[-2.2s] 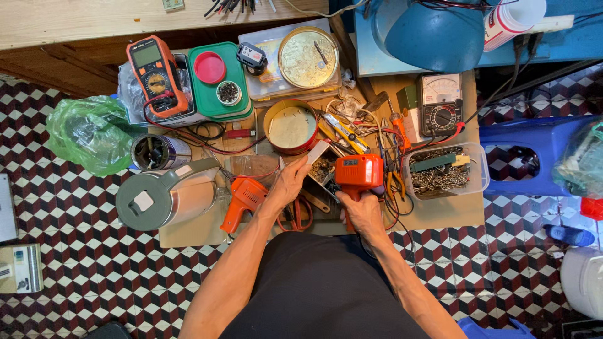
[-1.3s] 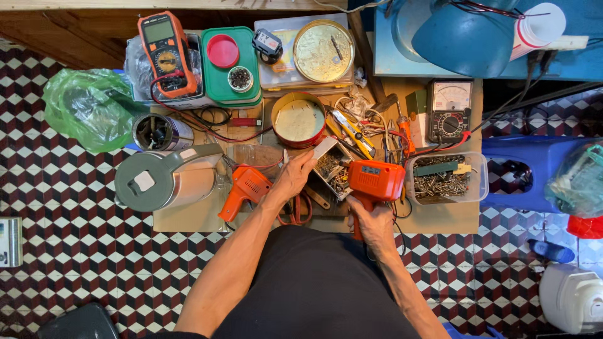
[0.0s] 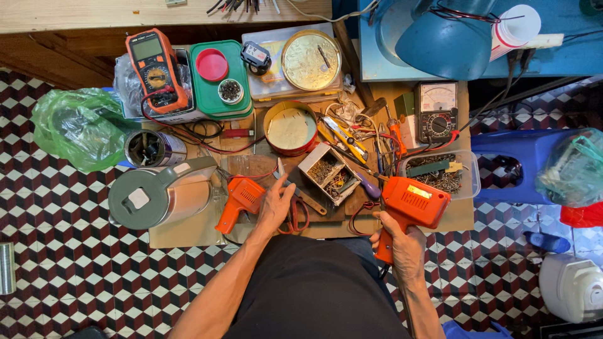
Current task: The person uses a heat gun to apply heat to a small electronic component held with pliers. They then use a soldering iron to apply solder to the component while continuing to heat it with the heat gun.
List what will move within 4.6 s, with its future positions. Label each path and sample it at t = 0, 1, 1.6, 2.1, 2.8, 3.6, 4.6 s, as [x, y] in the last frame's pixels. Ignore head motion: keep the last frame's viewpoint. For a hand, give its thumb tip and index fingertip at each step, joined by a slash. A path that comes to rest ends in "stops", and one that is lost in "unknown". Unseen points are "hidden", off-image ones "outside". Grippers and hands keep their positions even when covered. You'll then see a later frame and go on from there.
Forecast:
large orange soldering gun with display: [413, 204] [412, 214] [400, 208] [408, 200] [412, 225] [402, 243] [423, 253]
left hand: [295, 182]/[287, 171] [310, 173]/[293, 155] [318, 164]/[303, 148] [291, 194]/[290, 187] [280, 198]/[278, 199] [282, 202]/[279, 204] [308, 149]/[306, 149]
right hand: [384, 214]/[376, 214] [384, 223]/[375, 223] [374, 218]/[366, 220] [380, 214]/[376, 217] [381, 240]/[386, 223] [392, 248]/[388, 236] [392, 254]/[400, 241]

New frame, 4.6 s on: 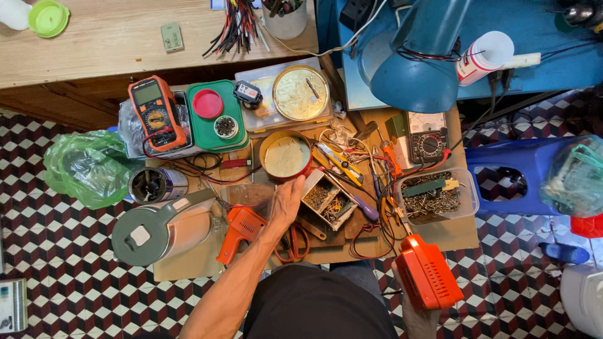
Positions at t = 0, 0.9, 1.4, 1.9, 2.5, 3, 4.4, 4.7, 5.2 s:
large orange soldering gun with display: [428, 274] [348, 209] [349, 214] [342, 216] [336, 219] [377, 217] [405, 213] stops
round red and gold tin of flux: [285, 156] [263, 163] [248, 174] [265, 169] [276, 157] stops
left hand: [304, 175]/[304, 174] [266, 188]/[258, 178] [252, 200]/[246, 196] [266, 199]/[259, 193] [274, 183]/[267, 175] [275, 219]/[275, 211] [291, 222]/[281, 210] [280, 195]/[281, 198] [265, 155]/[265, 151]
right hand: [397, 276]/[403, 262] [333, 225]/[337, 228] [332, 230]/[335, 233] [327, 231]/[329, 234] [324, 236]/[328, 244] [356, 231]/[359, 222] [382, 232]/[382, 218] [377, 223]/[373, 215] [377, 222]/[375, 215]

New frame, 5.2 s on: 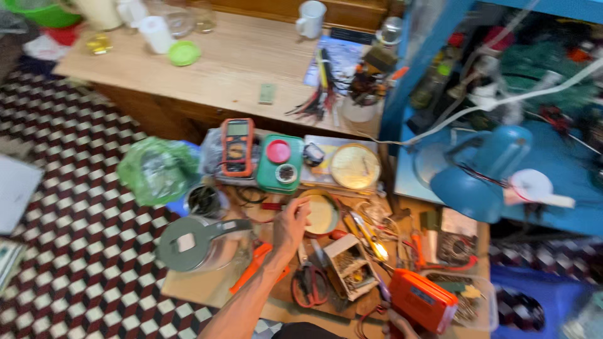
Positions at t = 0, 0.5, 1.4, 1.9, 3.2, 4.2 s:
large orange soldering gun with display: [422, 301] [447, 318] [488, 334] outside outside outside
left hand: [305, 206]/[304, 202] [352, 239]/[354, 237] [374, 240]/[364, 229] [411, 189]/[388, 155] [411, 296]/[398, 304] [297, 313]/[291, 316]
right hand: [390, 306]/[388, 298] [419, 318]/[411, 310] outside/[453, 326] [447, 336]/[445, 322] outside outside

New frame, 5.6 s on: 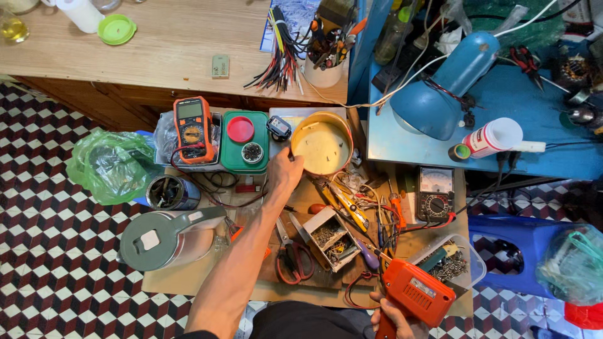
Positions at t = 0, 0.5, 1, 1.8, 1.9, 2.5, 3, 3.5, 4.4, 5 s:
large orange soldering gun with display: [416, 292] [418, 281] [425, 292] [409, 307] [403, 303] [398, 290] [426, 257] [438, 238] [437, 232] [468, 206]
round red and gold tin of flux: [321, 145] [324, 130] stops
small white divided box of metal parts: [331, 238] [331, 238] [332, 240] [313, 239] [314, 240] [321, 236] hidden hidden hidden hidden
left hand: [300, 152]/[293, 149] [249, 170]/[252, 165] [320, 240]/[298, 224] [284, 226]/[292, 217] [286, 225]/[294, 218] [306, 214]/[305, 197] [391, 166]/[382, 142] [384, 153]/[369, 124] [337, 92]/[328, 85] [408, 29]/[397, 32]
right hand: [384, 299]/[378, 291] [390, 291]/[391, 284] [392, 301]/[385, 294] [381, 316]/[371, 311] [378, 311]/[368, 308] [376, 292]/[373, 286] [411, 254]/[407, 248] [415, 226]/[410, 221] [431, 235]/[428, 228] [444, 214]/[445, 201]

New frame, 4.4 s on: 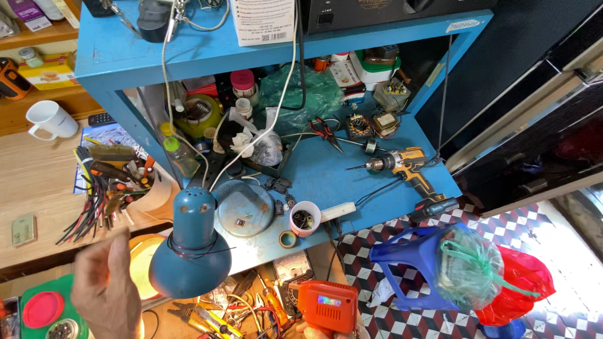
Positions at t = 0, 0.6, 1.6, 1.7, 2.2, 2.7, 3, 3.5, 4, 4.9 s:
large orange soldering gun with display: [328, 306] [335, 275] [306, 261] [307, 265] [328, 267] [344, 312] outside outside outside [277, 307]
blue and green solder spool: hidden hidden hidden hidden [185, 146] [252, 220] outside outside outside hidden
left hand: [119, 245]/[110, 238] [217, 130]/[212, 134] [179, 159]/[179, 155] [179, 155]/[179, 153] [179, 138]/[180, 131] [242, 226]/[263, 190] outside/[227, 320] outside outside [209, 283]/[216, 274]
right hand: [321, 313]/[321, 303] [312, 297]/[315, 276] [285, 280]/[294, 257] [283, 284]/[293, 263] [305, 284]/[308, 269] [317, 335]/[312, 329] outside outside outside [249, 330]/[248, 323]

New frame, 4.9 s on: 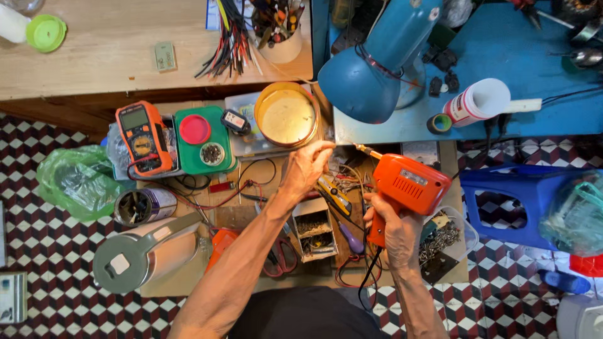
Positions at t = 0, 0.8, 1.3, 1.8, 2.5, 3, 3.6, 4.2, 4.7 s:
large orange soldering gun with display: [410, 186] [382, 214] [395, 221] [393, 231] [404, 230] [406, 221] [425, 233] [403, 231] [461, 219]
blue and green solder spool: hidden hidden hidden hidden hidden [338, 224] [359, 231] [342, 242] [327, 192]
small white jar of tiny metal parts: [212, 153] [212, 153] [218, 154] [304, 146] [351, 128] stops
left hand: [330, 150]/[335, 144] [221, 167]/[221, 168] [240, 156]/[212, 146] [319, 157]/[299, 138] [321, 132]/[325, 131] [376, 211]/[397, 218] [415, 247]/[416, 235] [365, 239]/[368, 229] [337, 163]/[342, 159]
right hand: [377, 197]/[373, 192] [352, 233]/[347, 230] [360, 237]/[358, 234] [363, 244]/[358, 241] [373, 239]/[365, 236] [381, 230]/[370, 221] [410, 238]/[400, 221] [382, 234]/[376, 224] [410, 227]/[411, 220]

